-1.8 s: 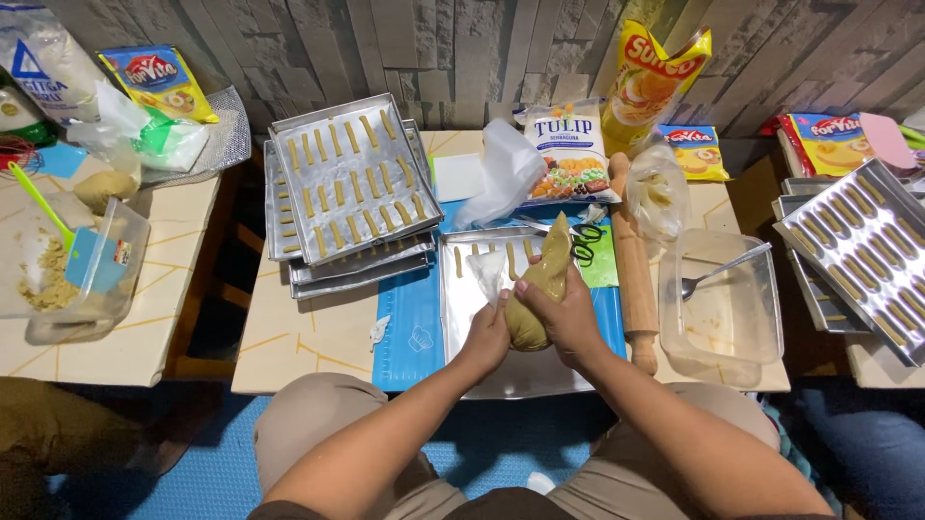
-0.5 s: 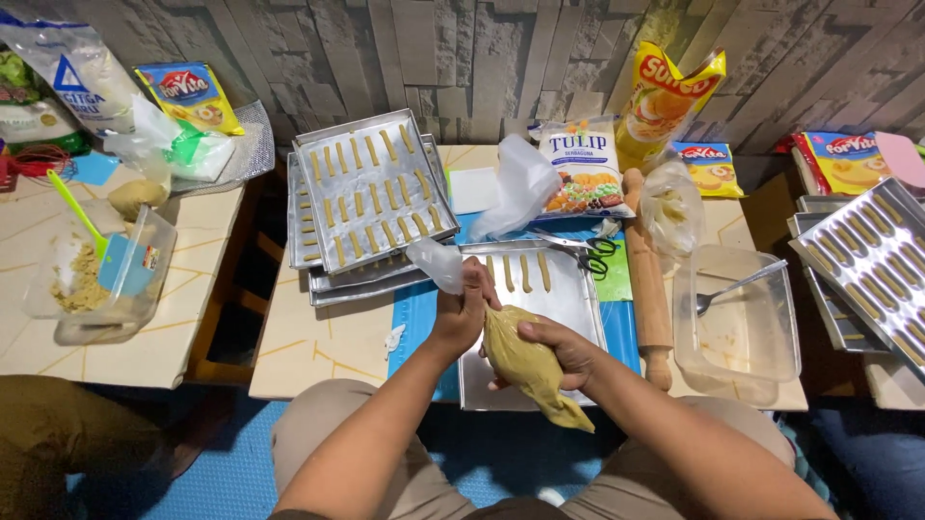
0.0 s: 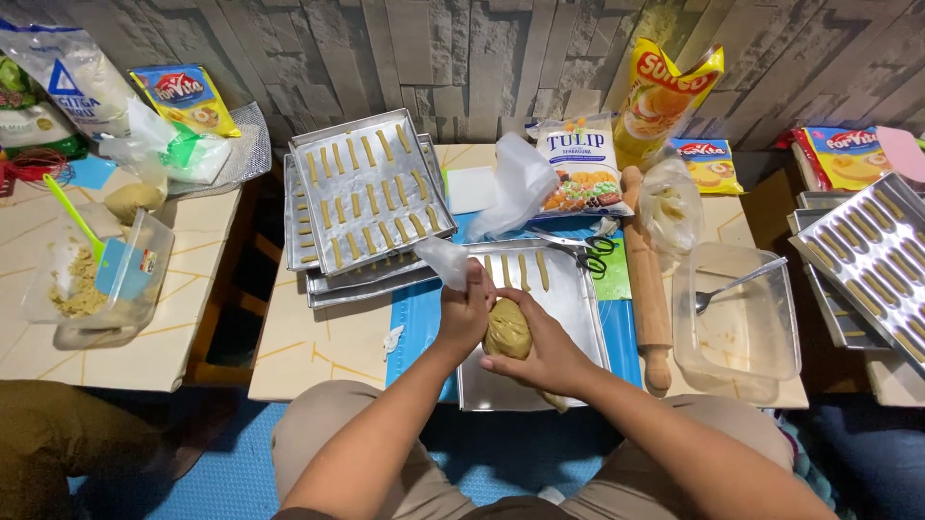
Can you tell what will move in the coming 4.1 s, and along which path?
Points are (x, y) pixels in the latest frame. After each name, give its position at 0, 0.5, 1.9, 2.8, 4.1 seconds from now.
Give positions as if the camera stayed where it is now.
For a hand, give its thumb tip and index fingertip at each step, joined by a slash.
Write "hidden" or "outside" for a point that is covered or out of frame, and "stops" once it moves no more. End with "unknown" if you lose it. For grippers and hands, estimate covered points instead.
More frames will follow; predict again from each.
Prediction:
dough-filled piping bag: (510, 338) (503, 356) (505, 341) (505, 340) (512, 352)
left hand: (476, 260)/(488, 297) (443, 248)/(469, 285) (463, 259)/(484, 295) (468, 268)/(486, 301) (445, 252)/(470, 288)
right hand: (483, 369)/(493, 295) (498, 342)/(481, 334) (492, 384)/(502, 311) (492, 371)/(505, 306) (490, 365)/(489, 332)

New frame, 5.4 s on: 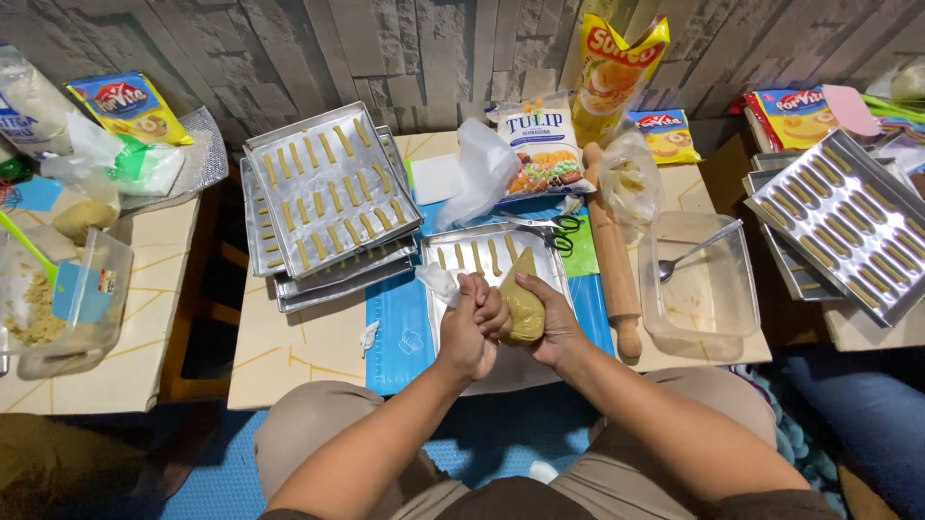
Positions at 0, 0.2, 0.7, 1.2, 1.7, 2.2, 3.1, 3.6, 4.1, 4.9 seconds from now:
dough-filled piping bag: (520, 305) (521, 308) (538, 301) (547, 312) (540, 317) (537, 314) (543, 311) (543, 311) (545, 311) (548, 320)
left hand: (452, 273)/(478, 302) (455, 283)/(474, 296) (470, 294)/(483, 297) (493, 345)/(512, 334) (550, 361)/(511, 324) (549, 362)/(539, 350) (545, 345)/(531, 340) (542, 345)/(531, 334) (539, 346)/(530, 336) (540, 353)/(532, 342)
right hand: (527, 274)/(507, 284) (521, 286)/(521, 285) (540, 276)/(544, 274) (542, 290)/(552, 286) (526, 305)/(542, 298) (520, 319)/(541, 296) (525, 310)/(542, 297) (531, 302)/(543, 296) (536, 300)/(545, 299) (544, 302)/(546, 304)

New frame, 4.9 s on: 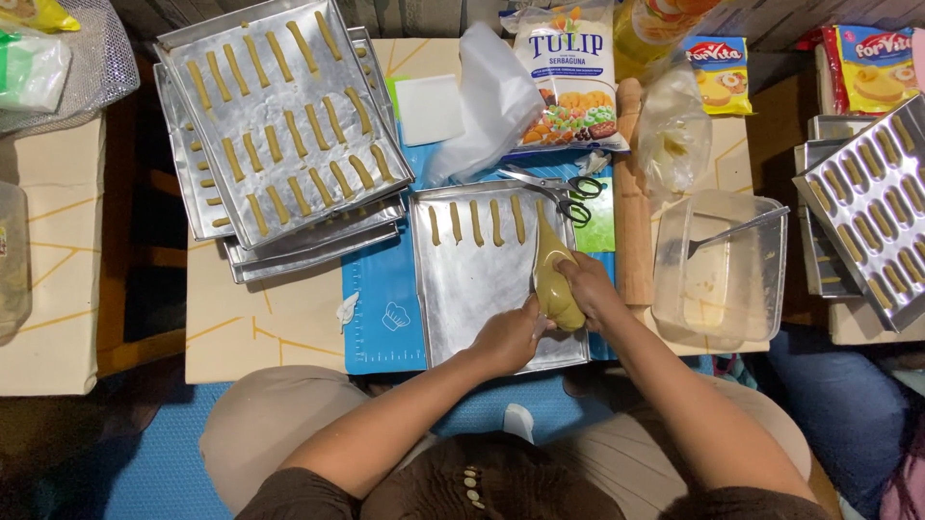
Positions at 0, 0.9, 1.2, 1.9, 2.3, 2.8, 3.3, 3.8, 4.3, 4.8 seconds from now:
dough-filled piping bag: (555, 280) (557, 293) (558, 295) (560, 301) (552, 321) (532, 330) (514, 335) (498, 311) (492, 298) (496, 309)
left hand: (544, 324)/(534, 306) (540, 332)/(537, 313) (540, 333)/(536, 315) (542, 336)/(536, 319) (534, 362)/(529, 335) (565, 400)/(546, 343) (568, 389)/(537, 350) (539, 351)/(527, 344) (540, 349)/(518, 329) (541, 348)/(529, 337)
right hand: (552, 259)/(552, 256) (557, 265)/(556, 263) (558, 267)/(557, 267) (563, 271)/(553, 283) (560, 286)/(550, 297) (513, 336)/(520, 309) (501, 331)/(490, 296) (462, 298)/(476, 284) (460, 294)/(474, 281) (457, 288)/(471, 275)

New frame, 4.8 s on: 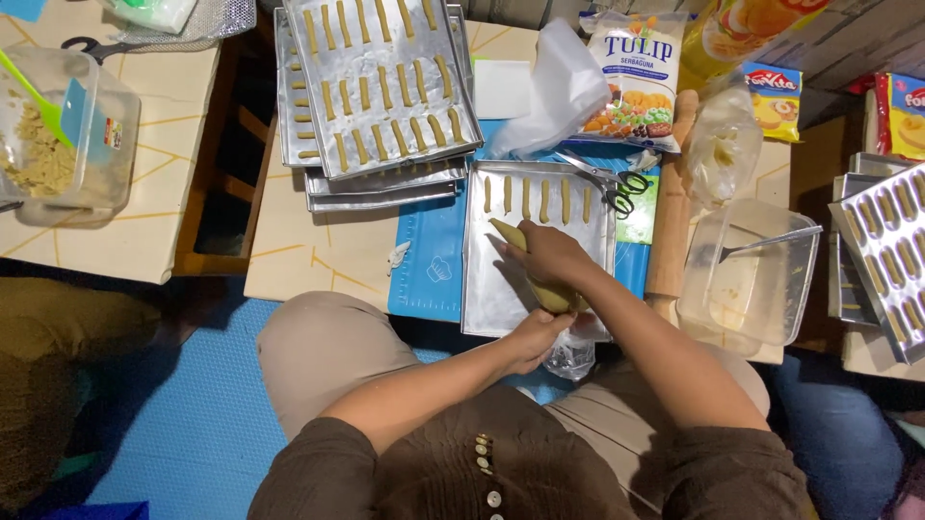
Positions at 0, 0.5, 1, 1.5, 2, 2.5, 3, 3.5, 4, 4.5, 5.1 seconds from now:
dough-filled piping bag: (541, 274) (532, 274) (537, 262) (531, 256) (528, 257) (532, 260) (533, 263) (533, 269) (533, 272) (538, 274) (549, 264)
left hand: (579, 313)/(564, 308) (563, 316)/(556, 315) (554, 312)/(553, 321) (562, 309)/(558, 324) (564, 313)/(559, 324) (564, 313)/(558, 316) (564, 314)/(558, 325) (569, 315)/(561, 331) (571, 319)/(560, 330) (573, 320)/(564, 329) (568, 312)/(561, 325)
right hand: (509, 247)/(522, 241) (515, 245)/(529, 240) (512, 235)/(528, 234) (502, 229)/(523, 233) (502, 232)/(520, 236) (504, 237)/(519, 240) (503, 243)/(517, 248) (505, 253)/(514, 256) (502, 258)/(513, 262) (504, 260)/(515, 264) (520, 231)/(534, 238)

